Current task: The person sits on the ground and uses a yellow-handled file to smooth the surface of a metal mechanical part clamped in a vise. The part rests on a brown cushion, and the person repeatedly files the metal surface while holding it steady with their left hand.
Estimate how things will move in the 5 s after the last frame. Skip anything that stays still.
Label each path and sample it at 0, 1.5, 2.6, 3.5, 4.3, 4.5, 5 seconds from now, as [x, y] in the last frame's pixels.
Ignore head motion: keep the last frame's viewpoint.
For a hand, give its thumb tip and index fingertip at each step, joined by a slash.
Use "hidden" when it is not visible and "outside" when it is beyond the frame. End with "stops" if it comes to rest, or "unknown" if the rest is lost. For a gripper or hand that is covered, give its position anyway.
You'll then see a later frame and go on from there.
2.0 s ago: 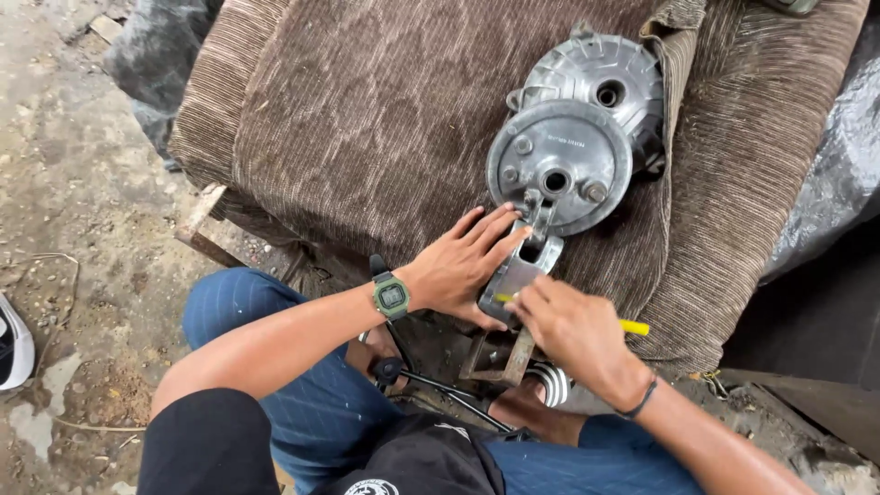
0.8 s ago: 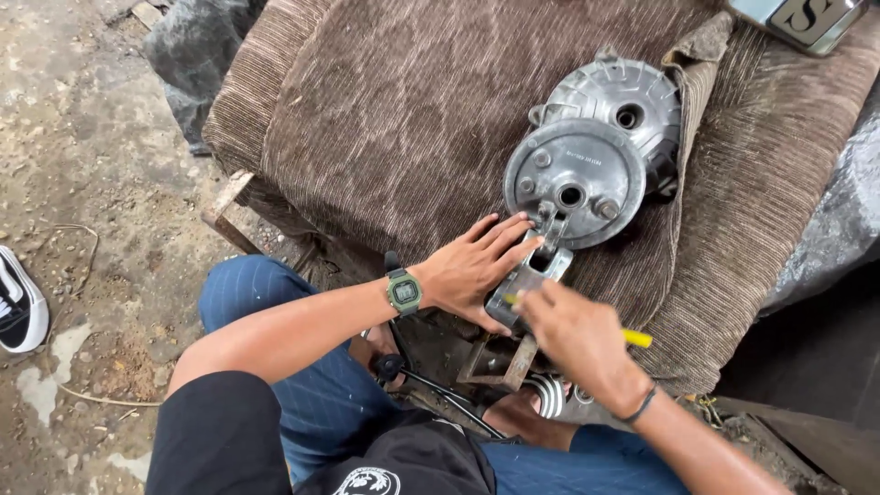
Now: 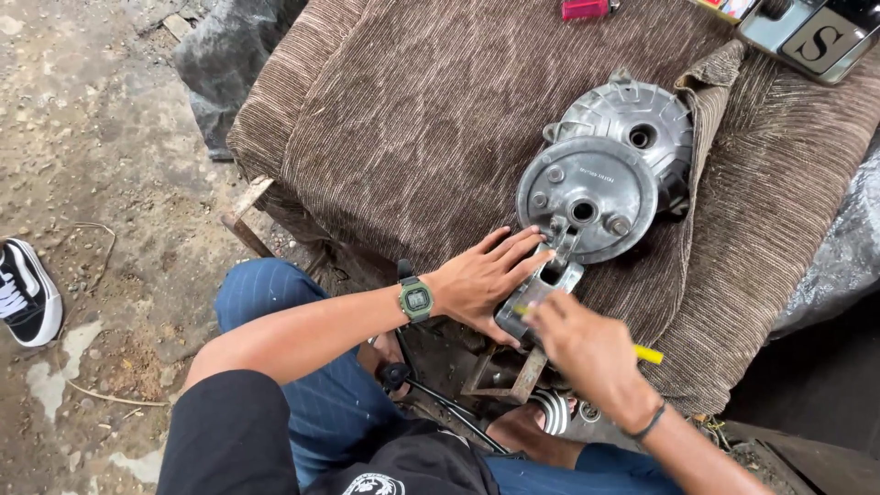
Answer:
yellow-handled file: [590, 334] [592, 330] [604, 323] [596, 321] [595, 333] [601, 325] [594, 332]
right hand: [537, 320]/[546, 317] [535, 307]/[545, 302] [550, 302]/[558, 296] [547, 302]/[552, 301] [543, 310]/[547, 310] [549, 305]/[556, 298] [544, 311]/[543, 300]

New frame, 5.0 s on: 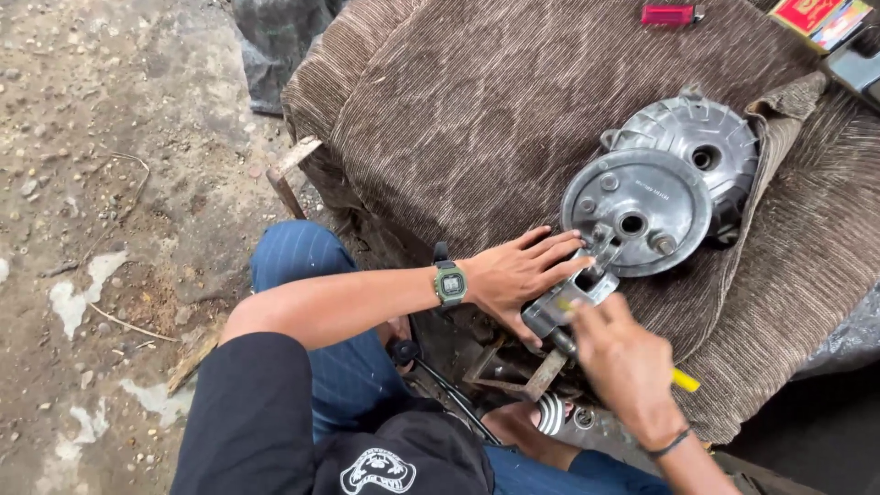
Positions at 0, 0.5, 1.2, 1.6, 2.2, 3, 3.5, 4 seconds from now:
yellow-handled file: [630, 344] [629, 339] [627, 337] [621, 350] [626, 361] [640, 363] [633, 365] [631, 366]
left hand: [537, 344]/[588, 259] [536, 344]/[586, 254] [553, 324]/[549, 259] [551, 342]/[547, 265] [249, 234]/[213, 217] [219, 279]/[223, 301] [332, 247]/[322, 234] [569, 337]/[574, 266]
right hand: [580, 315]/[582, 303] [577, 311]/[583, 303] [568, 311]/[575, 301] [570, 317]/[579, 314] [586, 328]/[588, 322] [600, 333]/[598, 321] [581, 326]/[591, 336] [586, 336]/[592, 334]

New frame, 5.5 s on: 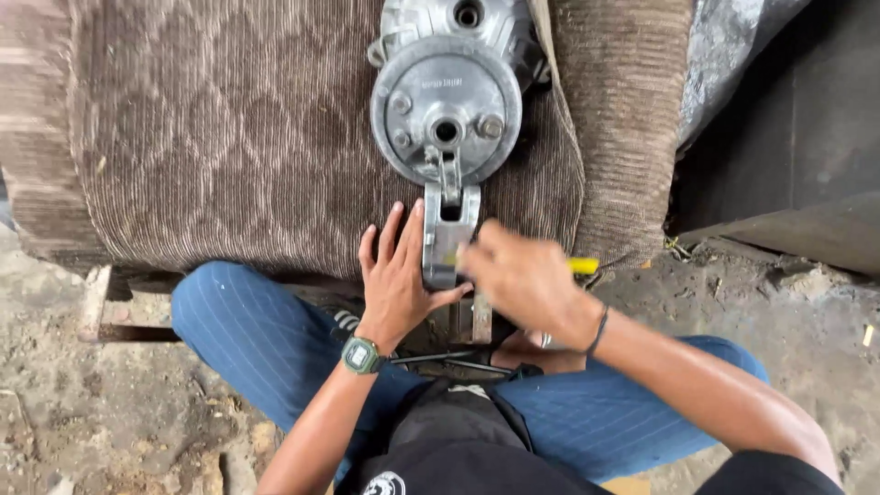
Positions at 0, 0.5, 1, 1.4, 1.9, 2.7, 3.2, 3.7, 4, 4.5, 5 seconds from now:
yellow-handled file: [523, 263] [509, 272] [506, 263] [507, 271] [510, 228] [502, 215] [508, 212] [518, 203] [500, 215] [510, 200] [506, 186]
right hand: [471, 254]/[483, 261] [458, 271]/[473, 274] [452, 262]/[460, 262] [452, 266]/[461, 270] [455, 249]/[460, 249] [440, 272]/[467, 240] [441, 272]/[472, 241] [451, 258]/[478, 226] [436, 271]/[464, 243] [447, 217]/[479, 227] [448, 202]/[478, 207]

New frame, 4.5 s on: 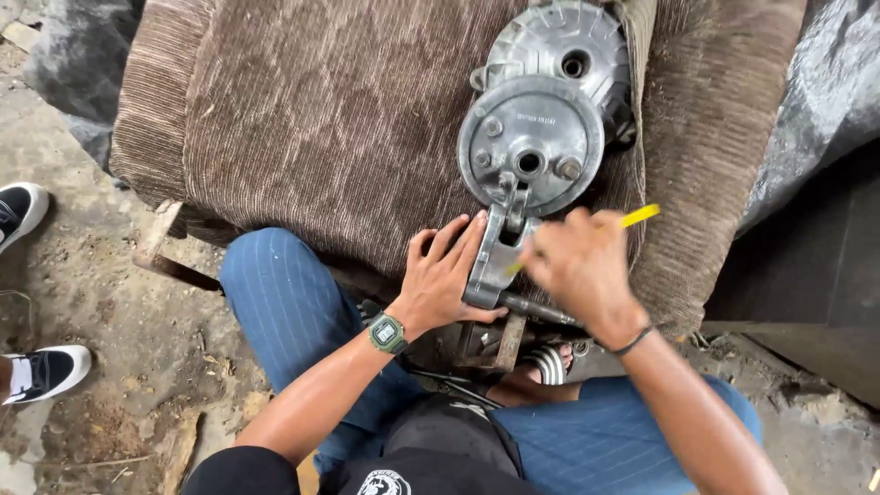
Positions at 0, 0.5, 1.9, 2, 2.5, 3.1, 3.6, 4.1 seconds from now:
yellow-handled file: [583, 239] [584, 225] [554, 251] [571, 238] [552, 249] [559, 241] [551, 247] [574, 227]
right hand: [517, 239]/[546, 256] [523, 225]/[550, 238] [503, 257]/[503, 254] [520, 242]/[518, 238] [509, 251]/[500, 248] [520, 245]/[517, 247] [502, 250]/[500, 243] [527, 236]/[523, 233]

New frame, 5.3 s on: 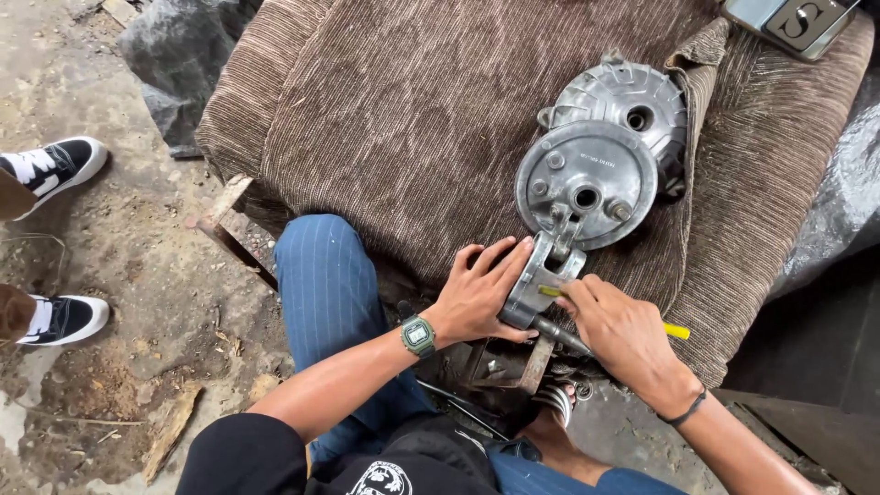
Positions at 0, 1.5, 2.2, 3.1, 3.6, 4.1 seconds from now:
yellow-handled file: [613, 312] [599, 327] [598, 339] [610, 325] [603, 328] [596, 336]
right hand: [561, 301]/[574, 297] [549, 312]/[561, 309] [547, 321]/[553, 320] [568, 305]/[575, 305] [565, 308]/[563, 302] [556, 320]/[550, 306]

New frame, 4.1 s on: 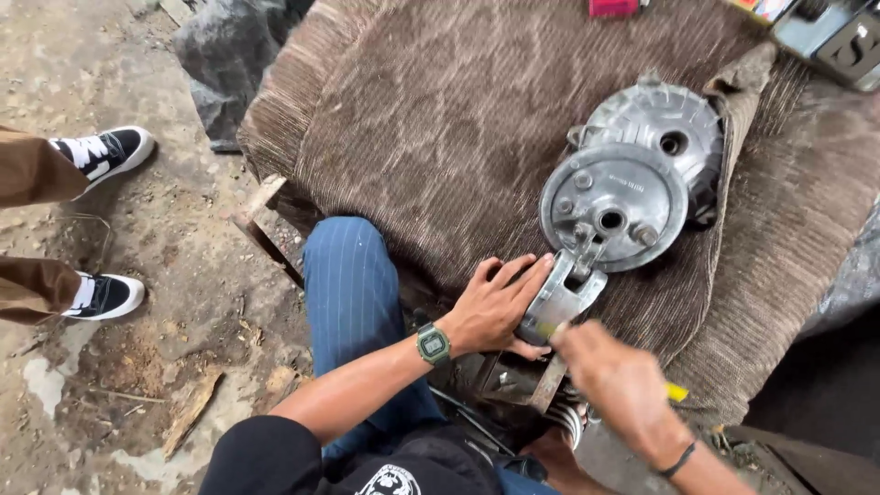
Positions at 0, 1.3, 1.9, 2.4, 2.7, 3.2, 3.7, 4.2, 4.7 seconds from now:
yellow-handled file: [615, 362] [638, 352] [620, 365] [618, 360] [639, 343] [644, 343] [635, 348] [612, 355] [611, 364]
right hand: [574, 341]/[569, 327] [586, 329]/[595, 325] [570, 342]/[583, 336] [567, 341]/[582, 338] [589, 318]/[595, 314] [596, 317]/[606, 314] [587, 320]/[600, 329] [563, 334]/[580, 340] [564, 346]/[572, 337]

